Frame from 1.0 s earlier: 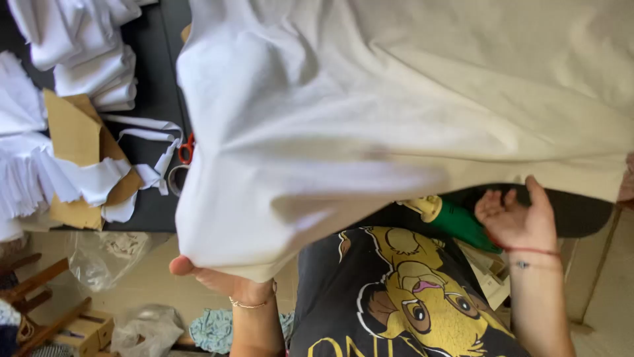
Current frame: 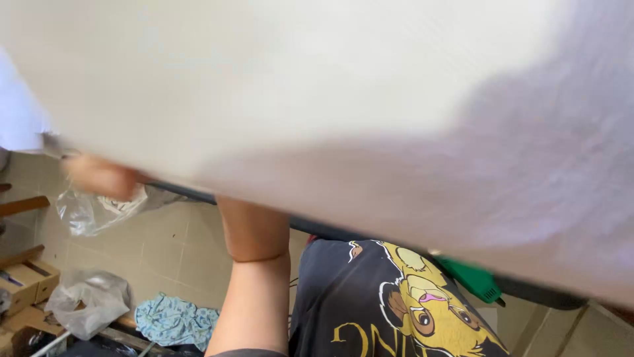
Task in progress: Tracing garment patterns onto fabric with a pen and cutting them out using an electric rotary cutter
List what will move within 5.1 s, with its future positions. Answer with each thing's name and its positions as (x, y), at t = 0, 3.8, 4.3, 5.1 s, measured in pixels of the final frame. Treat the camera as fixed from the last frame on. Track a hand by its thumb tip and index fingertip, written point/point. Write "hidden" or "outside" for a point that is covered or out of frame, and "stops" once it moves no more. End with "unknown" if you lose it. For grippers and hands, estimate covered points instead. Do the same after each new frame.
large white fabric sheet: (337, 109) (451, 179) (464, 145) (458, 139)
left hand: (220, 133)/(227, 118) (297, 198)/(296, 218) (322, 124)/(340, 122) (419, 154)/(435, 138)

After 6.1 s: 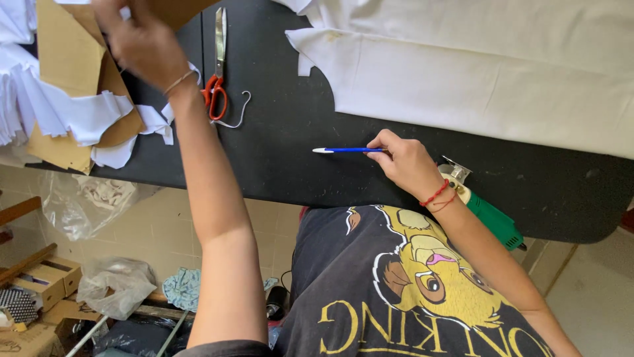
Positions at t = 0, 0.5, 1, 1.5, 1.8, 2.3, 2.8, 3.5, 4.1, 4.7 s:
blue pen with white cap: (351, 150) (452, 119) (594, 178) (577, 122) (577, 119) (573, 119) (584, 114) (467, 66) (345, 60) (362, 29)
brown cardboard sleeve pattern: (173, 10) (302, 68) (481, 105) (456, 93) (452, 94) (447, 92) (452, 90) (445, 90) stops
left hand: outside/(128, 5) (233, 82)/(225, 84) (370, 74)/(369, 71) (367, 75)/(358, 49) (406, 112)/(419, 101) (380, 113)/(407, 102) (427, 109)/(436, 113) (373, 112)/(386, 84) (384, 116)/(385, 100) (381, 109)/(382, 81)
right hand: (371, 155)/(372, 149) (488, 133)/(487, 121) outside/(602, 149) (545, 119)/(557, 109) (548, 116)/(560, 108) (547, 117)/(555, 105) (547, 119)/(585, 94) (428, 63)/(417, 64) (339, 90)/(339, 89) (346, 53)/(348, 49)

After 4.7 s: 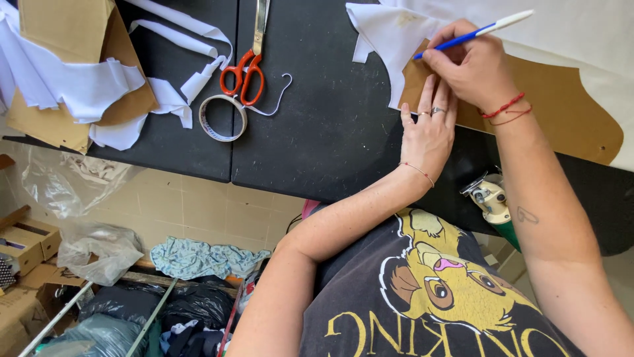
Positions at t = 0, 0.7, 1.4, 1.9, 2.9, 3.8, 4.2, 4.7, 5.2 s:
blue pen with white cap: (474, 35) (498, 29) (563, 52) outside outside (622, 220) stops
brown cardboard sleeve pattern: (525, 99) (525, 99) (525, 99) (525, 99) (525, 99) (553, 292) outside outside outside
left hand: (445, 118)/(454, 86) (446, 116)/(459, 84) (445, 115)/(461, 84) (442, 115)/(460, 85) (548, 154)/(590, 123) (591, 353)/outside outside outside outside
right hand: (428, 54)/(433, 50) (452, 34)/(458, 31) (519, 43)/(527, 43) (597, 70)/(601, 74) (631, 201)/(630, 204) (532, 353)/(544, 346) outside outside (374, 337)/(373, 337)

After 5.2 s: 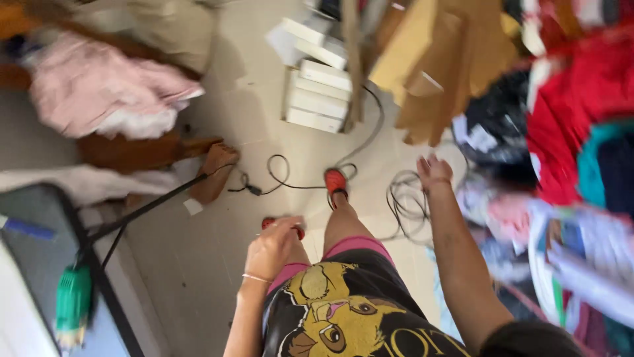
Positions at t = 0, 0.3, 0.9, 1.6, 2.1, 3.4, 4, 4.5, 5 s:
blue pen with white cap: (25, 228) (25, 228) (25, 228) (115, 115) outside outside outside outside outside
left hand: (291, 235)/(297, 228) (268, 249)/(268, 251) outside outside outside outside outside outside outside
right hand: (431, 159)/(439, 154) (350, 156)/(344, 163) (89, 286)/(79, 287) (108, 122)/(112, 116) outside outside outside outside outside

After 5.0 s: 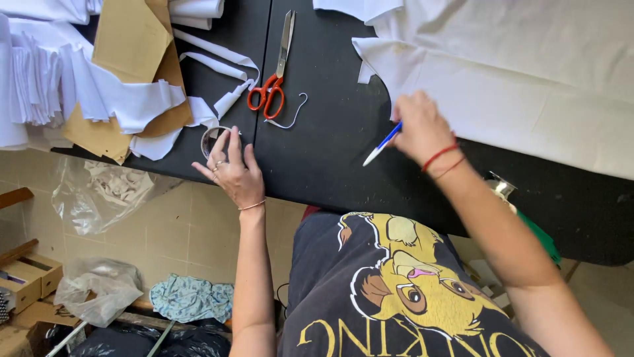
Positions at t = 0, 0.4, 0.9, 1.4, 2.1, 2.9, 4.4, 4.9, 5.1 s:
blue pen with white cap: (384, 143) (377, 146) (367, 150) stops
green electric rotary cutter: (525, 220) (525, 220) (616, 236) outside outside outside (624, 73) (572, 67) (542, 66)
left hand: (249, 143)/(235, 130) (406, 130)/(418, 116) (483, 158)/(509, 144) (562, 182)/(595, 161) (565, 176)/(595, 157) (565, 175)/(588, 158) (364, 102)/(375, 81) (372, 108)/(392, 95) (372, 111)/(395, 99)
right hand: (392, 143)/(401, 120) (457, 183)/(473, 167) (538, 243)/(550, 232) (587, 224)/(600, 220) (601, 209)/(610, 203) (620, 177)/outside (602, 115)/(599, 84) (552, 106)/(553, 71) (534, 102)/(540, 71)

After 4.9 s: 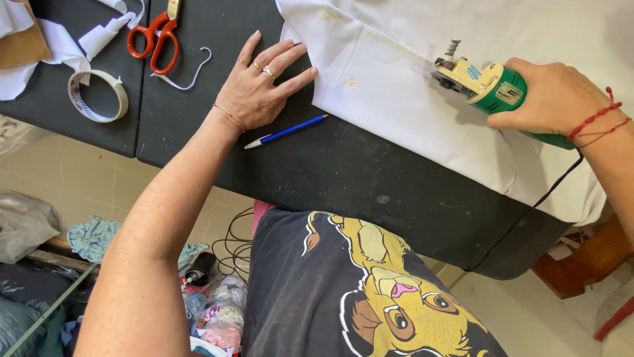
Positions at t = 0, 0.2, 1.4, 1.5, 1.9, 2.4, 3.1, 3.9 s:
blue pen with white cap: (286, 131) (286, 131) (286, 131) (286, 131) (286, 131) (286, 131) (253, 123) (225, 121)
green electric rotary cutter: (503, 94) (484, 84) (452, 72) (446, 74) (414, 72) (430, 93) (334, 196) (315, 162)
left hand: (289, 82)/(315, 71) (289, 87)/(318, 77) (282, 90)/(311, 76) (282, 90)/(311, 76) (284, 89)/(313, 75) (284, 89)/(312, 75) (228, 125)/(230, 132) (295, 52)/(306, 55)
right hand: (490, 123)/(503, 81) (473, 114)/(490, 78) (444, 106)/(455, 64) (437, 107)/(452, 71) (404, 98)/(430, 77) (416, 121)/(443, 94) (308, 201)/(341, 195) (297, 150)/(324, 164)

